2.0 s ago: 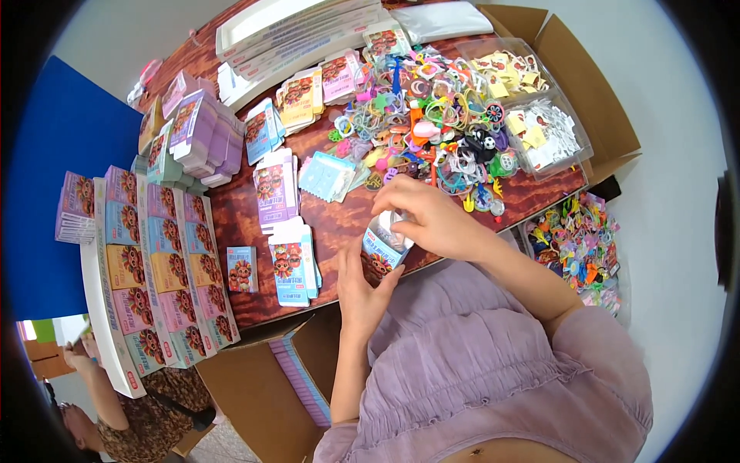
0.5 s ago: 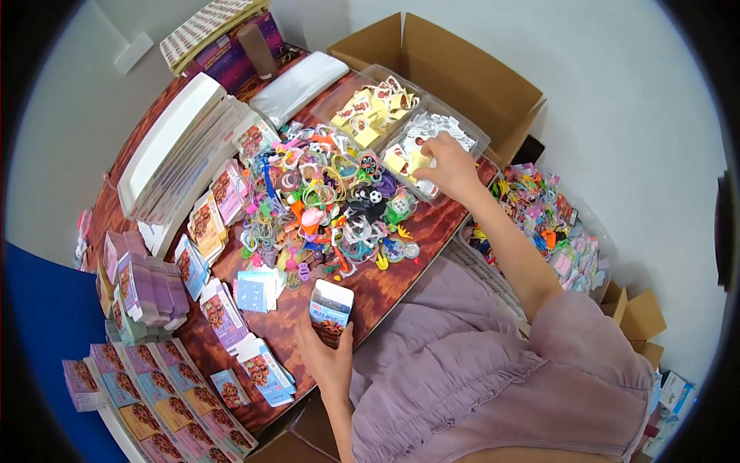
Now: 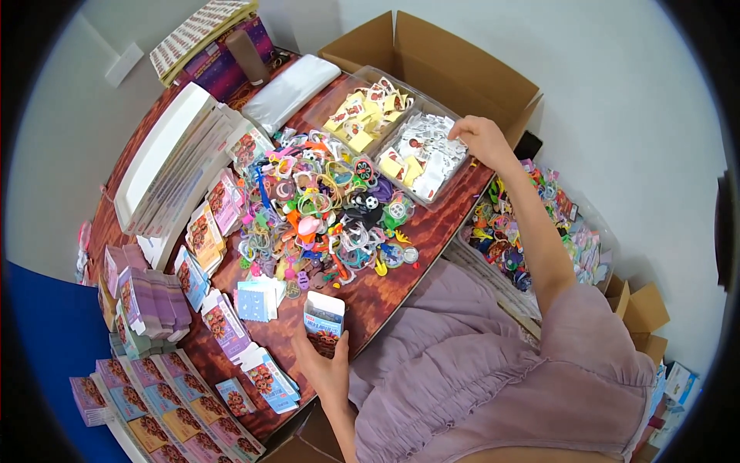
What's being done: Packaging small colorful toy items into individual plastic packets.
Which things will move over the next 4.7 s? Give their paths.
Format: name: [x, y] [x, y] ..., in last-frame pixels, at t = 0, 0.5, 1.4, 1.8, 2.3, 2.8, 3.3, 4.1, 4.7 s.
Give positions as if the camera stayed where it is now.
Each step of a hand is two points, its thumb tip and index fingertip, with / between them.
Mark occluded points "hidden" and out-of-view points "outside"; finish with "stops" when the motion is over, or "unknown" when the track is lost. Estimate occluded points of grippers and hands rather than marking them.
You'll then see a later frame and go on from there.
light blue cartoon carton: [324, 324] [325, 325] [324, 325] [357, 296] [348, 309] [351, 341] [332, 337] [314, 336] [346, 336]
small white printed packet: hidden hidden hidden [443, 144] [353, 283] [337, 281] [330, 326] hidden hidden
left hand: [342, 337]/[306, 320] [346, 338]/[307, 322] [341, 339]/[305, 322] [375, 319]/[332, 287] [363, 324]/[321, 308] [369, 363]/[325, 335] [352, 350]/[311, 335] [342, 338]/[296, 339] [343, 348]/[316, 331]
right hand: [456, 141]/[451, 134] [439, 148]/[446, 150] [446, 135]/[449, 138] [436, 148]/[440, 151] [359, 276]/[362, 269] [338, 278]/[336, 283] [336, 317]/[336, 313] [323, 341]/[312, 336] [331, 319]/[323, 317]

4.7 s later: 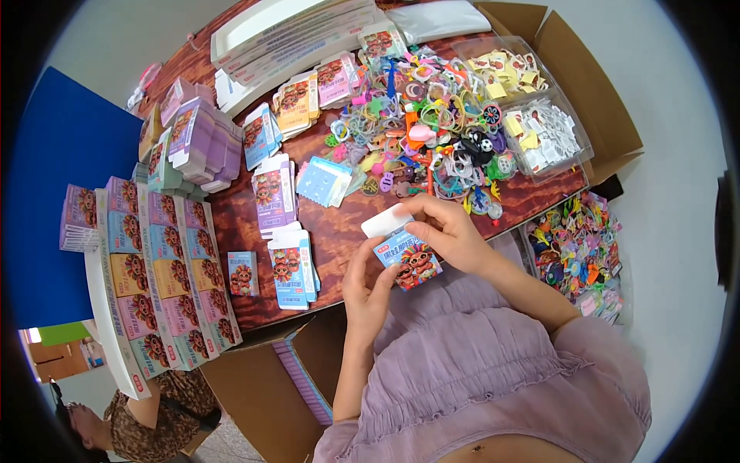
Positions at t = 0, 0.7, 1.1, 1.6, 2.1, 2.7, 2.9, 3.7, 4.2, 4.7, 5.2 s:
light blue cartoon carton: [407, 255] [407, 267] [396, 263] [394, 263] [395, 269] [398, 273] [400, 271] [396, 280] [235, 276] stops
light blue cartoon carton: [288, 270] [288, 270] [288, 270] [288, 270] [288, 270] [288, 270] [288, 270] [288, 270] [288, 270] [294, 266] [378, 255]
left hand: [394, 266]/[376, 237] [393, 272]/[371, 237] [386, 269]/[363, 237] [383, 269]/[376, 242] [386, 273]/[378, 246] [388, 274]/[381, 248] [389, 274]/[376, 242] [380, 278]/[375, 251] [231, 278]/[219, 264] [294, 276]/[266, 256] [399, 274]/[396, 246]
right hand: [407, 229]/[399, 223] [403, 236]/[406, 234] [399, 237]/[390, 232] [400, 248]/[391, 236] [400, 254]/[393, 242] [398, 248]/[395, 243] [398, 245]/[398, 242] [409, 264]/[394, 255] [303, 276]/[289, 244] [307, 256]/[299, 246] [395, 232]/[389, 227]

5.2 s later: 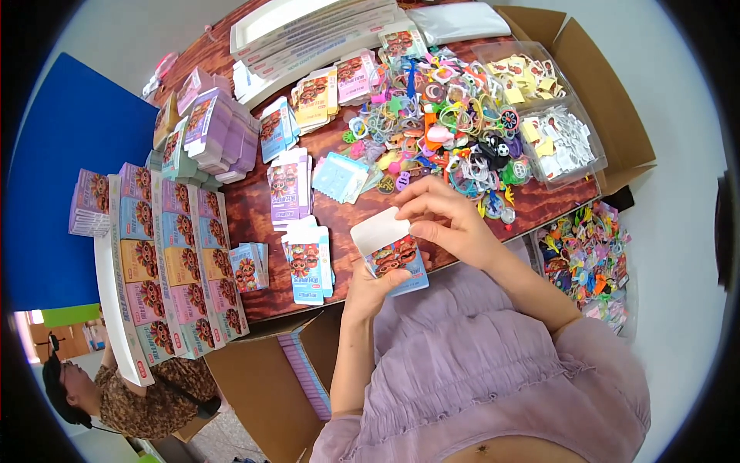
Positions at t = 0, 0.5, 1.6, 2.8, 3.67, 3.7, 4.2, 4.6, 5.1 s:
light blue cartoon carton: [391, 255] [412, 243] [420, 269] [342, 260] [391, 250] [394, 251] [399, 249] [383, 249] [375, 250]
scallop-edged picture card: [335, 178] [335, 178] [335, 178] [335, 178] [402, 203] [407, 210] [428, 207] [409, 217] [418, 217]
left hand: [410, 274]/[409, 247] [399, 258]/[380, 229] [408, 273]/[395, 234] [383, 266]/[325, 229] [398, 268]/[368, 234] [401, 269]/[372, 233] [401, 271]/[378, 233] [394, 270]/[362, 233] [387, 273]/[351, 239]
right hand: [409, 232]/[403, 227] [421, 222]/[415, 221] [427, 249]/[427, 243] [366, 234]/[365, 233] [418, 213]/[399, 172] [422, 220]/[402, 177] [435, 201]/[442, 199] [423, 221]/[427, 200] [432, 220]/[437, 203]

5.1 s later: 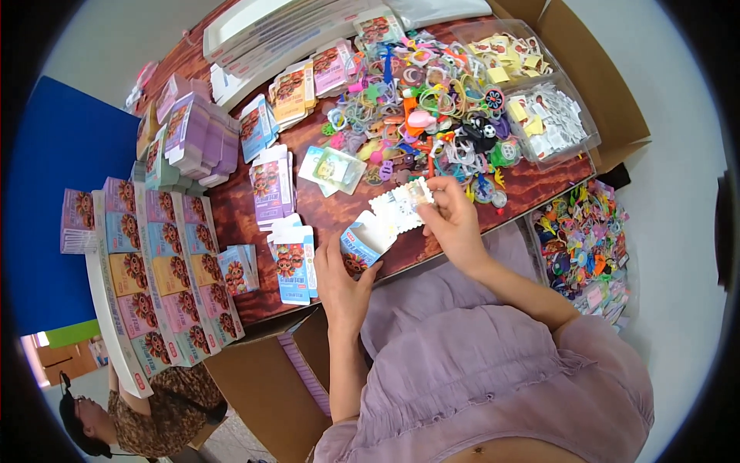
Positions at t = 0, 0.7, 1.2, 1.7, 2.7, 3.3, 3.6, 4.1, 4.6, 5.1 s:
light blue cartoon carton: [363, 243] [367, 248] [369, 249] [377, 240] [398, 239] [399, 235] [381, 243] stops
scallop-edged picture card: [404, 206] [398, 226] [382, 230] hidden hidden hidden hidden hidden hidden hidden
pale pink plastic ring toy: hidden hidden hidden hidden [500, 186] [501, 185] [501, 186] [482, 193] [457, 219] [453, 226]
small round silver toy disc: [498, 199] [498, 199] [498, 199] [498, 199] [498, 199] [498, 199] [483, 207] [455, 220] [446, 224] [443, 233]
left hand: [377, 265]/[337, 233] [378, 268]/[344, 231] [383, 271]/[349, 234] [387, 264]/[352, 228] [403, 265]/[372, 226] [398, 253]/[371, 219] [454, 232]/[442, 209] [445, 212]/[445, 208] [438, 225]/[435, 214] [436, 236]/[434, 225]
right hand: [418, 208]/[423, 190] [410, 210]/[403, 192] [387, 239]/[388, 222] [465, 168]/[466, 162] [497, 201]/[500, 190] [496, 199]/[501, 193] [494, 194]/[497, 192] [482, 199]/[473, 198] [451, 230]/[449, 227] [451, 241]/[455, 241]

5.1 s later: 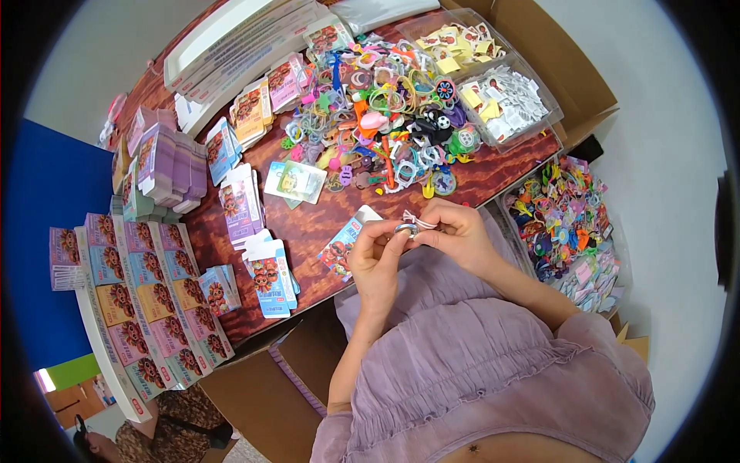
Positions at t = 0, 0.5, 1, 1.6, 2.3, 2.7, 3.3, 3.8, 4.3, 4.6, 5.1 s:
light blue cartoon carton: [343, 247] [343, 247] [343, 247] [343, 247] [366, 242] [368, 241] [375, 220] [381, 212] [370, 217] [379, 214] [380, 216]
pale pink plastic ring toy: [417, 221] [416, 225] [415, 227] [413, 229] [380, 214] [384, 221] hidden hidden hidden hidden hidden
left hand: [402, 233]/[398, 223] [399, 236]/[395, 227] [397, 238]/[392, 230] [393, 242]/[389, 228] [374, 266]/[343, 231] [378, 260]/[350, 226] [384, 244]/[351, 212] [385, 241]/[356, 204] [373, 243]/[341, 205] [380, 241]/[351, 205] [381, 243]/[353, 207]
right hand: [417, 236]/[421, 235] [415, 241]/[418, 239] [415, 245]/[416, 242] [410, 246]/[412, 240] [385, 213]/[384, 214] [385, 223]/[381, 212] [389, 220]/[396, 213] [406, 225]/[408, 208] [463, 147]/[464, 149] [496, 114]/[500, 115] [494, 95]/[494, 90]

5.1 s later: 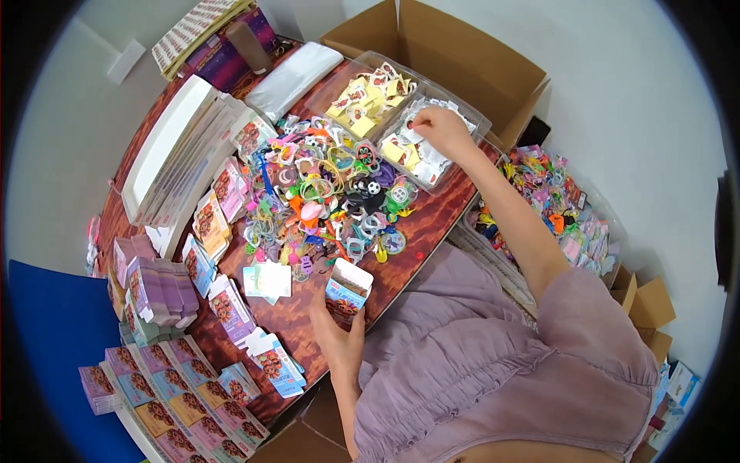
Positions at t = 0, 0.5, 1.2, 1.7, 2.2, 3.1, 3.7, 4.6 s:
light blue cartoon carton: [346, 292] [337, 295] [350, 284] [338, 303] [341, 306] [354, 309] [365, 314] [365, 329]
small white printed packet: hidden [427, 117] [373, 195] [340, 283] [342, 287] hidden hidden hidden
left hand: [358, 311]/[322, 289] [352, 314]/[315, 290] [362, 308]/[325, 286] [358, 310]/[316, 297] [361, 309]/[317, 296] [352, 315]/[321, 294] [361, 318]/[328, 297] [361, 328]/[342, 307]
right hand: [418, 131]/[417, 125] [423, 119]/[420, 116] [376, 183]/[381, 186] [342, 280]/[339, 275] [345, 288]/[333, 278] [360, 284]/[344, 276] [354, 289]/[354, 288] [364, 312]/[345, 305]

